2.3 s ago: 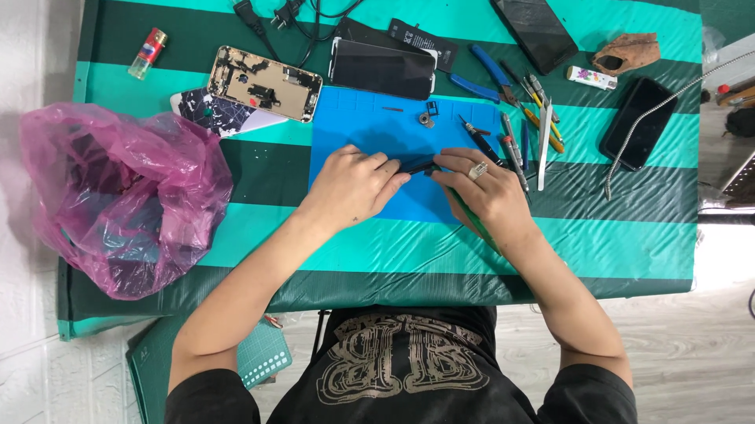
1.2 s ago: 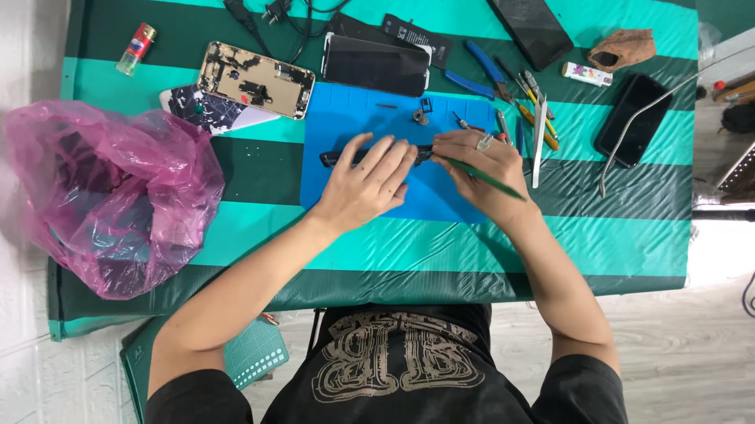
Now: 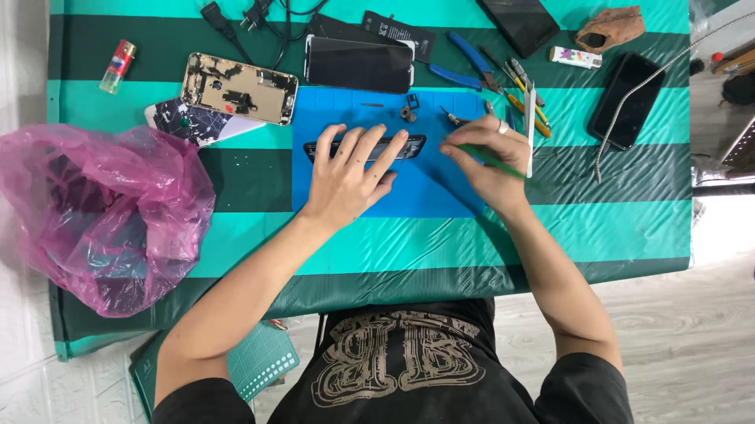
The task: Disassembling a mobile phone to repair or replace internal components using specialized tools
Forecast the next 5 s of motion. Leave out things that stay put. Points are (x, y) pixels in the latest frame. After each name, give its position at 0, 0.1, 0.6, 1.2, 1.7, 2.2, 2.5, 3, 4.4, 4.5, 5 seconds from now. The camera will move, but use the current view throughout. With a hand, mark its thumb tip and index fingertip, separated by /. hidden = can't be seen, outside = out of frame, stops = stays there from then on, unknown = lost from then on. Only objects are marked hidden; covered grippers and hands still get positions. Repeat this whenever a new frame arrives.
opened phone body with battery and orange flex cable: (365, 148) (366, 148) (365, 149) (367, 148) (367, 148) (368, 140) (360, 155) (356, 157) stops
green pry tool: (495, 163) (490, 167) (484, 169) (481, 164) (486, 159) (471, 156) (457, 149) (453, 131) (450, 139) (451, 150) (458, 151)
left hand: (391, 167)/(406, 133) (391, 165)/(409, 134) (391, 168)/(409, 137) (392, 168)/(410, 137) (394, 170)/(411, 137) (386, 163)/(399, 115) (376, 180)/(377, 130) (386, 182)/(369, 134) stops
right hand: (438, 146)/(447, 140) (438, 148)/(444, 141) (429, 155)/(436, 150) (434, 153)/(437, 153) (437, 147)/(441, 146) (426, 140)/(427, 136) (413, 149)/(412, 144) (404, 136)/(407, 136) (405, 145)/(406, 149) (406, 151)/(408, 156) (414, 161)/(414, 166)

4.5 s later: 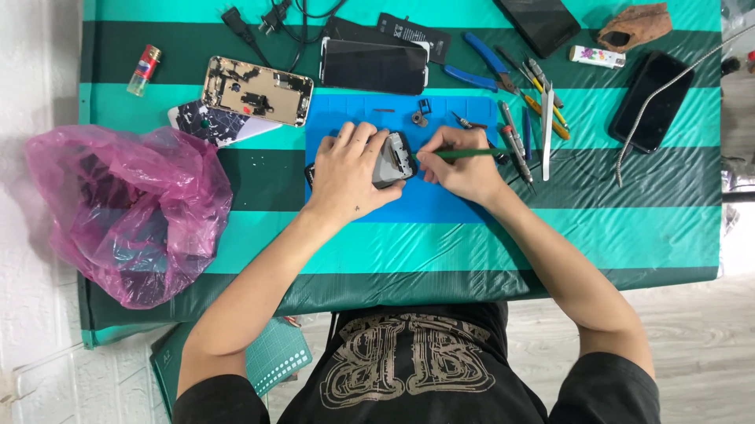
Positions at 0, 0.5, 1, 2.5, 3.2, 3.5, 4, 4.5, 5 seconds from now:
opened phone body with battery and orange flex cable: (368, 164) (369, 165) (371, 160) (351, 142) (358, 155) (361, 161) (358, 162) (380, 180) (377, 174)
green pry tool: (464, 153) (471, 155) (476, 163) (462, 166) (466, 164) (464, 163) (465, 163) (471, 141) (453, 141)
left hand: (397, 184)/(384, 137) (399, 184)/(385, 139) (405, 173)/(381, 134) (372, 147)/(344, 98) (324, 121)/(369, 99) (343, 136)/(365, 99) (340, 136)/(357, 110) (372, 169)/(382, 149) (364, 148)/(379, 139)
right hand: (418, 154)/(420, 159) (425, 163)/(426, 169) (429, 159)/(426, 162) (427, 160)/(422, 157) (424, 159)/(420, 158) (423, 159)/(418, 157) (425, 161)/(418, 159) (453, 151)/(446, 132) (458, 149)/(474, 111)

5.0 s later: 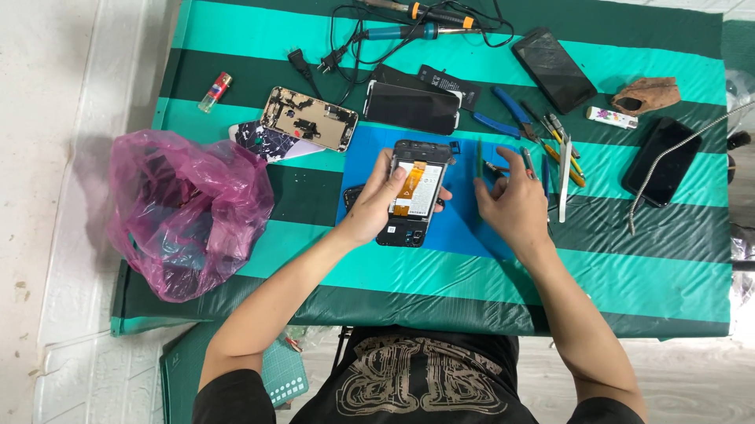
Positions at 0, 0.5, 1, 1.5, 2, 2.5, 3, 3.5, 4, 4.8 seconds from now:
opened phone body with battery and orange flex cable: (413, 194) (396, 179) (396, 178) (393, 175) (333, 145) (353, 150) (399, 166) (427, 178) (431, 199) (429, 196)
black phone screen panel with white label: (356, 197) (356, 197) (356, 197) (356, 197) (389, 202) (479, 101) stops
left hand: (406, 170)/(417, 165) (380, 140)/(392, 153) (385, 142)/(395, 149) (379, 143)/(391, 146) (307, 121)/(327, 116) (322, 129)/(339, 121) (360, 141)/(379, 137) (375, 160)/(403, 159) (408, 234)/(426, 172) (402, 223)/(425, 161)
right hand: (483, 183)/(499, 152) (489, 290)/(480, 298) (485, 344)/(471, 363) (654, 415)/(594, 423) (418, 229)/(411, 206) (486, 132)/(502, 111) (488, 134)/(502, 108) (442, 219)/(464, 151) (451, 222)/(445, 165) (458, 220)/(452, 171)

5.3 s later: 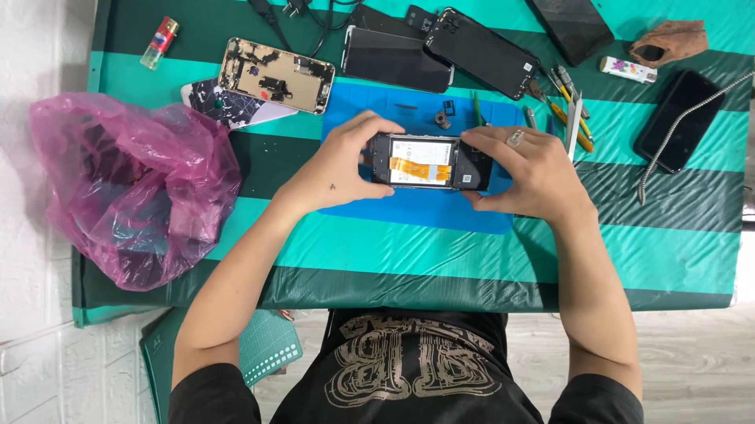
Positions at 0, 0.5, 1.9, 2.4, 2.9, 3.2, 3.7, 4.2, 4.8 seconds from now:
opened phone body with battery and orange flex cable: (429, 163) (432, 162) (411, 195) (405, 166) (405, 165) (406, 165) (428, 167) (437, 175) (442, 182)
silver tweezers: (574, 126) (574, 126) (574, 126) (574, 126) (612, 147) (624, 133) (600, 164) (546, 158) (532, 158)
left hand: (392, 193)/(404, 128) (392, 186)/(407, 128) (399, 176)/(418, 170) (402, 147)/(414, 136) (395, 141)/(408, 139) (395, 145)/(407, 141) (395, 152)/(419, 141) (425, 188)/(432, 139) (430, 173)/(439, 145)
right hand: (466, 188)/(464, 138) (468, 184)/(465, 136) (449, 201)/(444, 155) (555, 120)/(566, 118) (571, 128)/(581, 123) (562, 134)/(564, 118) (511, 157)/(501, 130) (482, 148)/(480, 135) (475, 145)/(471, 141)

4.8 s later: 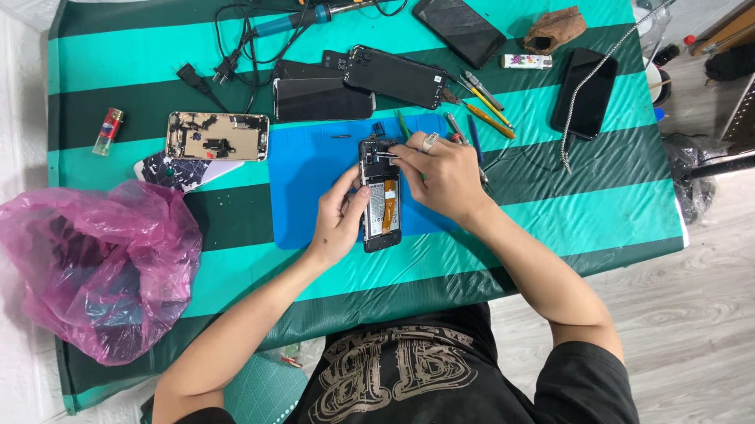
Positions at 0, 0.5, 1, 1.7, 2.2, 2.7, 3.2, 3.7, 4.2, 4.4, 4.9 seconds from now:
opened phone body with battery and orange flex cable: (380, 194) (377, 195) (377, 197) (379, 205) (378, 198) (377, 199) (386, 200) (378, 200) (374, 203) (371, 202) (402, 202)
silver tweezers: (399, 155) (389, 159) (390, 161) (393, 169) (454, 136) (413, 168) (440, 167) (460, 166) (449, 169) (440, 170) (412, 174)
left hand: (366, 189)/(369, 162) (362, 185)/(367, 159) (364, 185)/(372, 160) (361, 200)/(374, 171) (360, 193)/(370, 169) (360, 194)/(369, 168) (367, 197)/(369, 171) (365, 193)/(369, 166) (360, 195)/(364, 166) (355, 194)/(352, 170) (387, 165)/(413, 139)
right hand: (395, 156)/(392, 152) (392, 156)/(391, 155) (393, 156)/(391, 153) (406, 164)/(401, 154) (439, 131)/(434, 120) (399, 162)/(394, 152) (405, 162)/(403, 162) (399, 160)/(404, 151) (394, 165)/(394, 155) (394, 167)/(395, 157) (416, 166)/(419, 169)

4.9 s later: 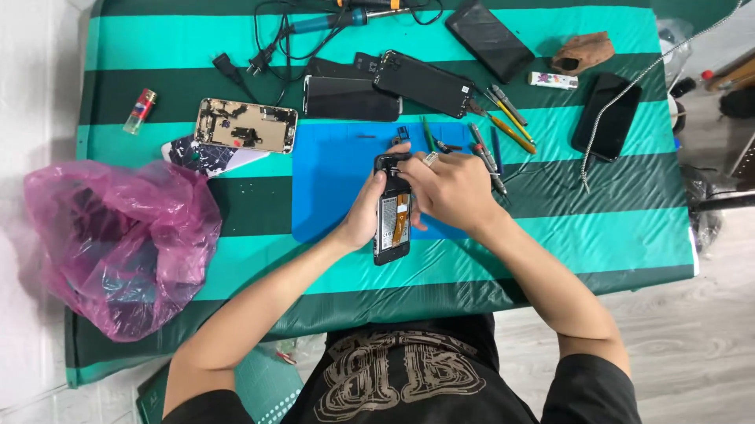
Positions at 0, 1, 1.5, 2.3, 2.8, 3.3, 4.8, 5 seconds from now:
opened phone body with battery and orange flex cable: (393, 207) (353, 211) (349, 227) (348, 227) (347, 222) (348, 206) (347, 197) (350, 198)
silver tweezers: (407, 173) (407, 171) (417, 166) (418, 166) (417, 193) (409, 205) (390, 204) (392, 206)
left hand: (377, 173)/(399, 148) (312, 182)/(361, 149) (305, 197)/(369, 173) (311, 217)/(372, 186) (321, 224)/(373, 186) (336, 230)/(365, 175) (374, 226)/(340, 164) (375, 228)/(343, 166)
right hand: (404, 172)/(407, 175) (401, 175)/(396, 160) (406, 174)/(406, 161) (402, 169)/(403, 153) (404, 192)/(400, 184) (387, 198)/(378, 208) (377, 208)/(371, 215) (382, 210)/(373, 218)

